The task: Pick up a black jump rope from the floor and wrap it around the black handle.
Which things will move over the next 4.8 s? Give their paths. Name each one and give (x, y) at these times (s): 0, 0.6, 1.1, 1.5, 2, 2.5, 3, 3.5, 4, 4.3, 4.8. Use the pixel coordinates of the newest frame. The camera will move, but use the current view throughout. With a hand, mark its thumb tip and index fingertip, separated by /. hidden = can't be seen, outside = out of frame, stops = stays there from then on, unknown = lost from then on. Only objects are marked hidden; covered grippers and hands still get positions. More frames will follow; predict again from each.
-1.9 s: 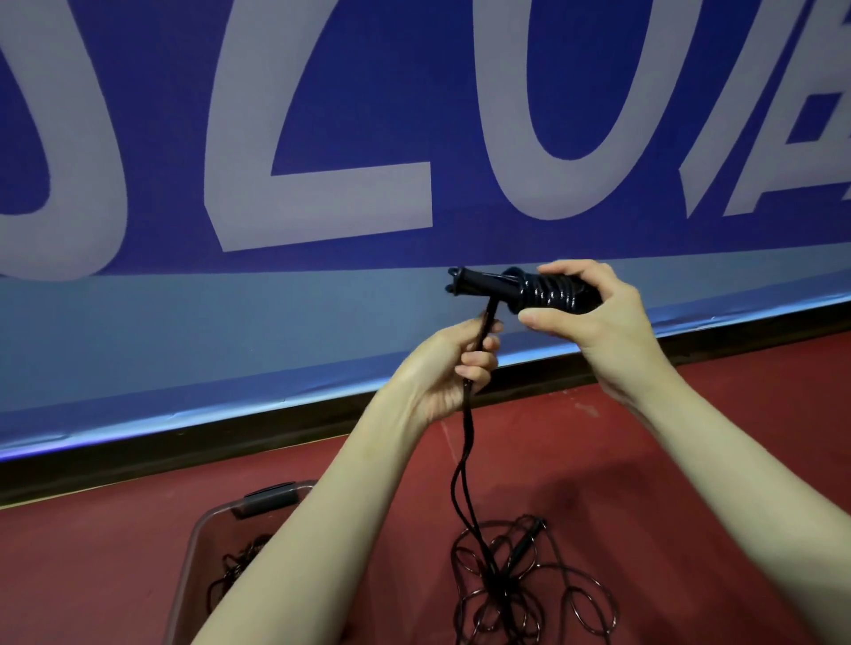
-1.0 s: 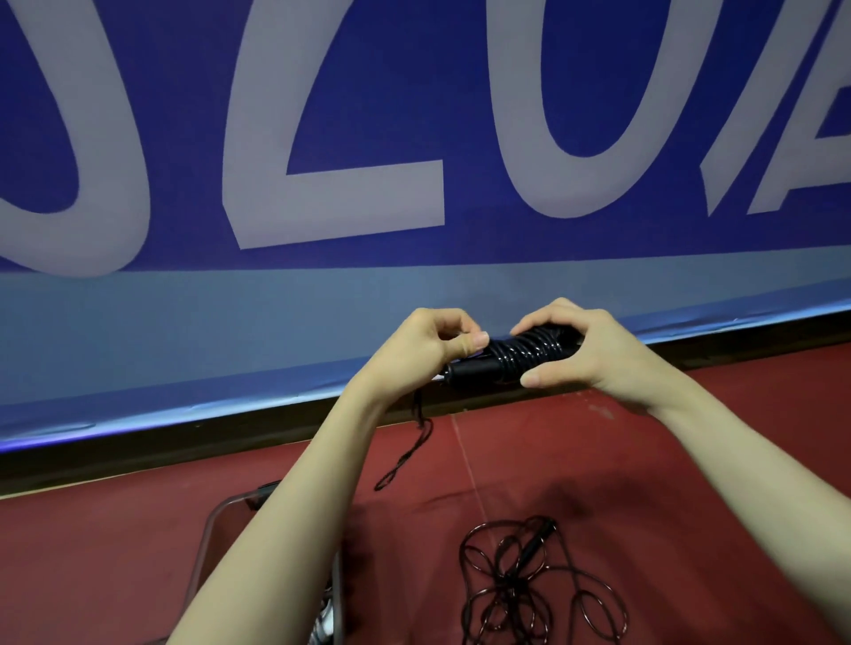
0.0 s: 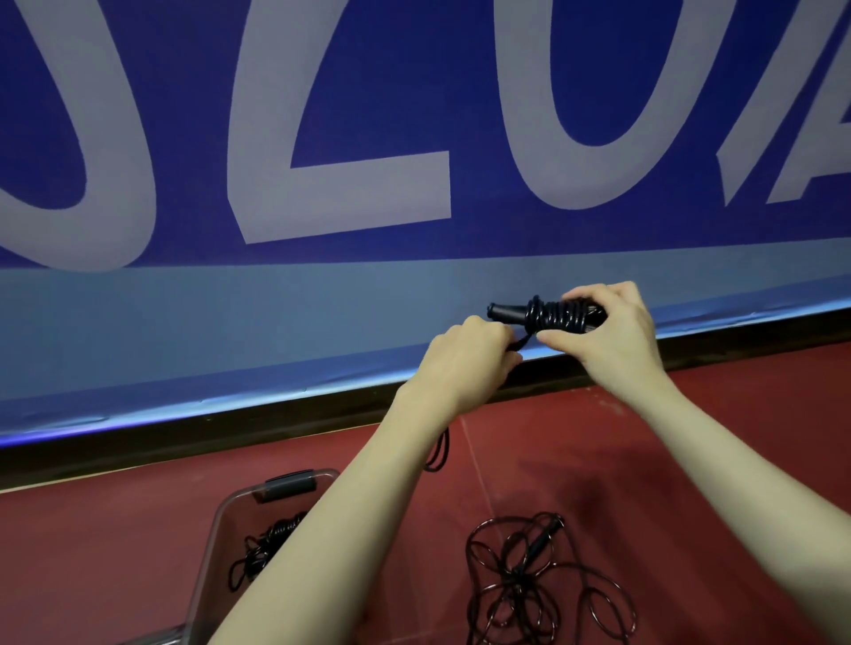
black jump rope: (551, 315) (528, 332) (517, 356) (517, 340) (551, 285) (523, 364) (527, 323) (554, 314) (541, 357) (537, 318) (521, 286)
left hand: (511, 344)/(501, 353) (484, 337)/(486, 335) (489, 339)/(495, 341) (467, 327)/(473, 331) (523, 347)/(517, 378) (495, 369)/(481, 376) (485, 321)/(482, 333) (505, 351)/(491, 361) (510, 327)/(500, 341) (483, 295)/(491, 307) (464, 266)/(485, 262)
right hand: (540, 332)/(558, 300) (530, 351)/(532, 317) (524, 382)/(520, 339) (543, 370)/(520, 328) (548, 296)/(567, 284) (524, 390)/(512, 351) (555, 342)/(528, 310) (556, 321)/(569, 309) (567, 376)/(537, 345) (553, 317)/(543, 320) (532, 271)/(522, 279)

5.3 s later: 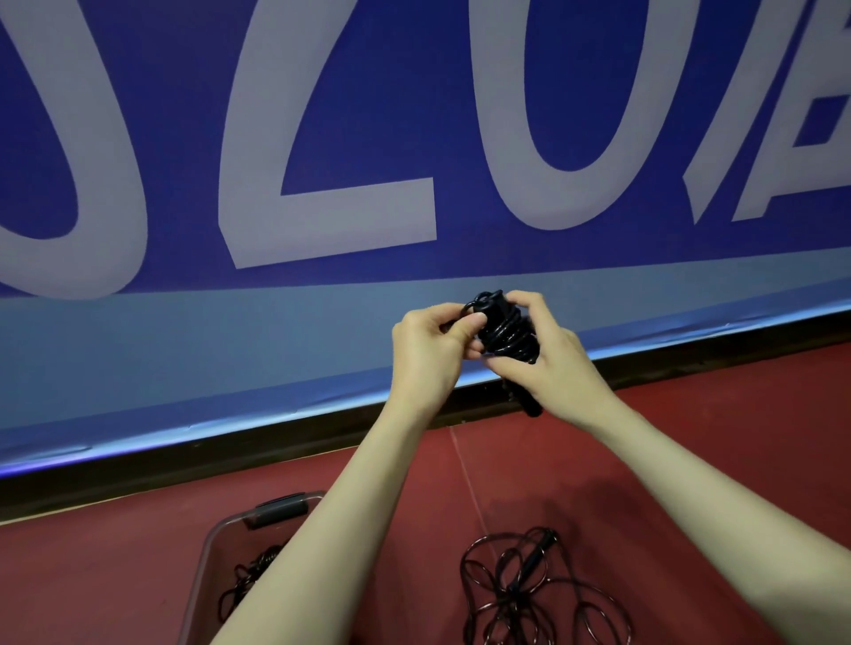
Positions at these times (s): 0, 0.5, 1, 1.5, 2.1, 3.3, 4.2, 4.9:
black jump rope: (508, 339) (498, 334) (501, 345) (513, 367) (518, 378) (397, 406) (284, 637) (296, 622)
left hand: (473, 315)/(481, 319) (458, 315)/(460, 308) (461, 335)/(465, 324) (478, 340)/(472, 327) (468, 323)/(473, 320) (334, 399)/(340, 391) outside/(228, 620) outside/(246, 607)
right hand: (490, 357)/(500, 302) (489, 355)/(493, 309) (490, 368)/(493, 322) (488, 375)/(484, 341) (487, 380)/(477, 357) (391, 436)/(376, 386) (315, 596)/(312, 588) (322, 580)/(319, 573)

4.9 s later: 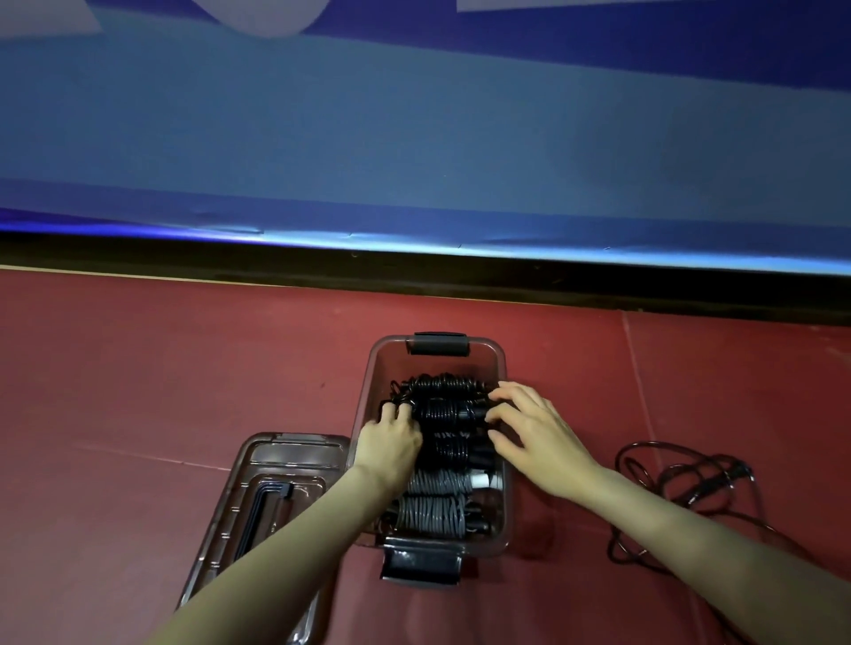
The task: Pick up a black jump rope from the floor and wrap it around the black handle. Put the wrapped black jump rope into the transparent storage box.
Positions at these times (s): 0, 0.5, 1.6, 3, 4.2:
black jump rope: (685, 499) (684, 529) (628, 519) (597, 508) (780, 254)
left hand: (396, 452)/(405, 420) (612, 424)/(606, 421) (588, 465)/(596, 468) (586, 471)/(567, 474) (578, 357)/(577, 383)
right hand: (491, 427)/(485, 419) (736, 469)/(715, 456) (769, 600)/(740, 567) (759, 527)/(717, 465) outside

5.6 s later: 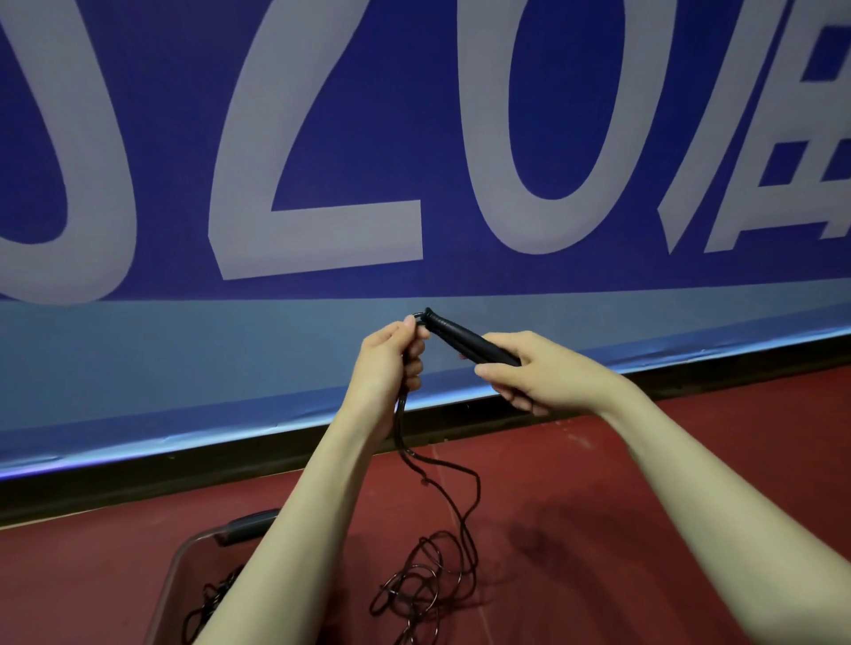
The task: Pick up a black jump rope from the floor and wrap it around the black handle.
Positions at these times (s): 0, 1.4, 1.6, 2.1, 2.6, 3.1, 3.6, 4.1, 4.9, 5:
black jump rope: (459, 346) (541, 333) (503, 350) (472, 402) (467, 390) (457, 408) (521, 378) (504, 378) (465, 412) (463, 414)
left hand: (413, 318)/(428, 337) (447, 368)/(440, 380) (454, 368)/(448, 370) (460, 363)/(451, 363) (449, 351)/(401, 386) (455, 391)/(457, 407) (532, 419)/(523, 456) (494, 365)/(477, 370) (463, 376)/(451, 397) (465, 379)/(455, 401)
right hand: (475, 367)/(464, 367) (512, 330)/(522, 341) (502, 383)/(489, 375) (493, 437)/(480, 442) (490, 412)/(492, 414) (496, 428)/(486, 439) (531, 390)/(546, 387) (499, 383)/(507, 385) (467, 406)/(475, 419) (469, 409)/(474, 420)

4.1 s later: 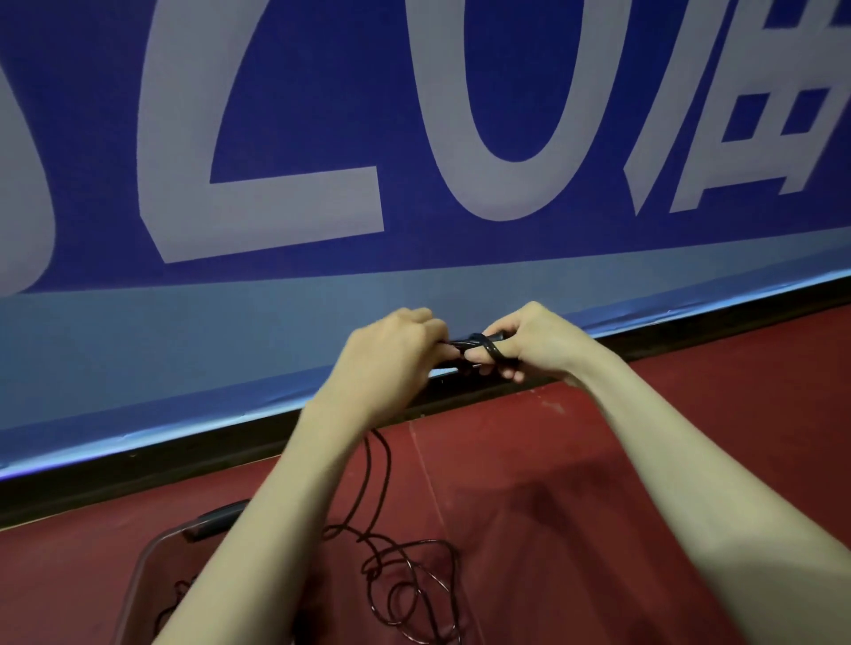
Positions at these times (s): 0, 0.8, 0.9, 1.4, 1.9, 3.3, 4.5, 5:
black jump rope: (468, 351) (428, 389) (426, 391) (416, 369) (413, 362) (450, 353) (413, 360) (417, 369)
left hand: (456, 338)/(440, 344) (425, 351)/(414, 375) (427, 355)/(417, 378) (407, 325)/(396, 352) (388, 311)/(372, 337) (432, 352)/(416, 367) (398, 336)/(388, 352) (404, 336)/(384, 344)
right hand: (464, 356)/(472, 358) (431, 382)/(439, 395) (432, 386)/(438, 397) (431, 366)/(417, 364) (423, 338)/(427, 358) (458, 336)/(455, 339) (430, 337)/(404, 316) (429, 346)/(426, 360)

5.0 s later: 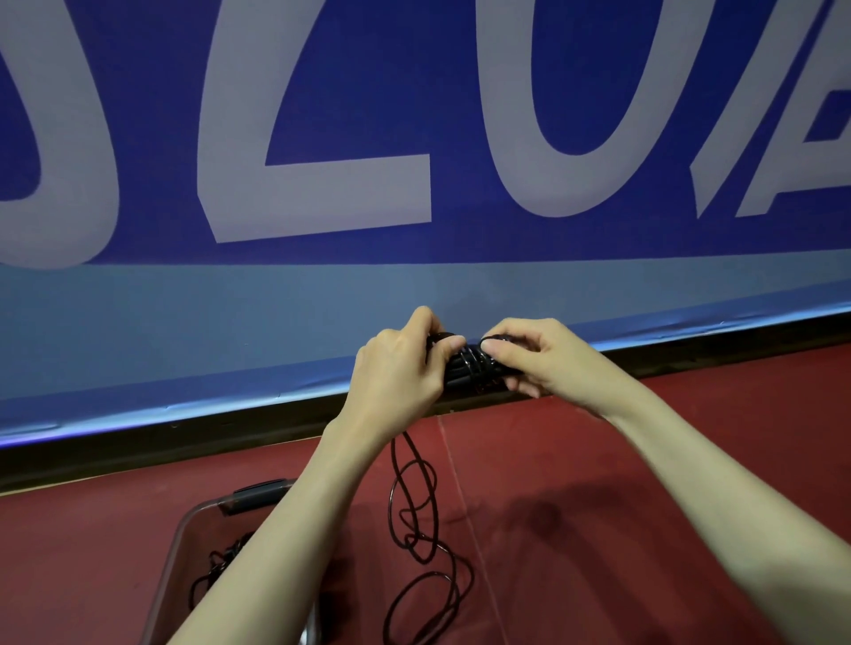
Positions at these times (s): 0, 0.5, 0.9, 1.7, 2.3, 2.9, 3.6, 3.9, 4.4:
black jump rope: (468, 366) (462, 370) (458, 378) (532, 329) (490, 345) (536, 319) (494, 359) (499, 320) (582, 299)
left hand: (457, 331)/(435, 338) (442, 327)/(433, 347) (424, 322)/(421, 344) (554, 380)/(528, 410) (479, 315)/(471, 354) (540, 371)/(515, 387) (495, 330)/(474, 389) (478, 323)/(490, 364) (583, 412)/(571, 432)
right hand: (482, 343)/(478, 358) (481, 316)/(513, 359) (469, 337)/(507, 365) (562, 284)/(585, 324) (512, 290)/(533, 325) (570, 274)/(590, 318) (509, 304)/(528, 333) (532, 287)/(546, 313) (640, 266)/(643, 314)

